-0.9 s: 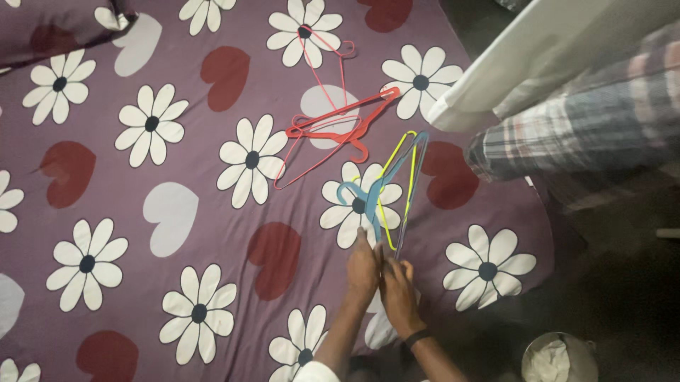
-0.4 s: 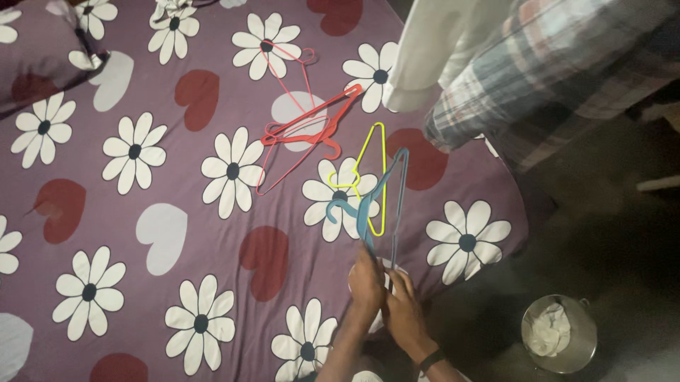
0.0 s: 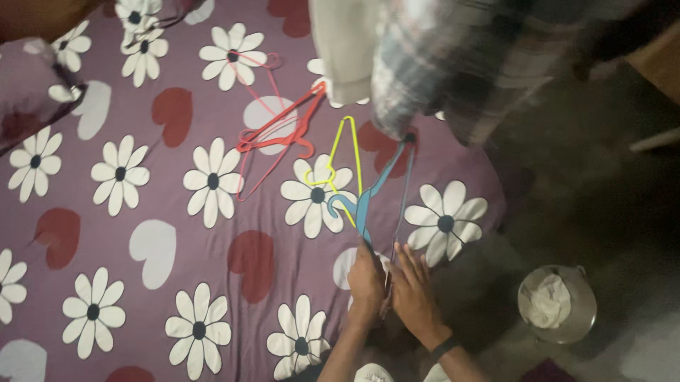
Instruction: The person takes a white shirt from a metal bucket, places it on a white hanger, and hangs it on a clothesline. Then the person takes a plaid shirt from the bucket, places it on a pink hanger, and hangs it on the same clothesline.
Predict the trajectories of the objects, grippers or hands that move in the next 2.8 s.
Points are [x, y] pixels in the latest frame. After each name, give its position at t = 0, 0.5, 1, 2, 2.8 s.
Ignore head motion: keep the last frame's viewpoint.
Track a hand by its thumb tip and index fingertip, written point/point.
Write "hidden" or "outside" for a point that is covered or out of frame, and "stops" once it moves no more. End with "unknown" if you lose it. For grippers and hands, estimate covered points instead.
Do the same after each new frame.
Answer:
blue plastic hanger: [371, 205] [475, 241] [544, 291] [545, 299] [550, 294]
left hand: [376, 257]/[359, 235] [460, 302]/[441, 268] [508, 340]/[501, 305] [513, 329]/[512, 310] [525, 321]/[524, 304]
right hand: [395, 280]/[389, 261] [467, 300]/[488, 274] [530, 349]/[568, 333] [555, 366]/[579, 370] [549, 345]/[558, 356]

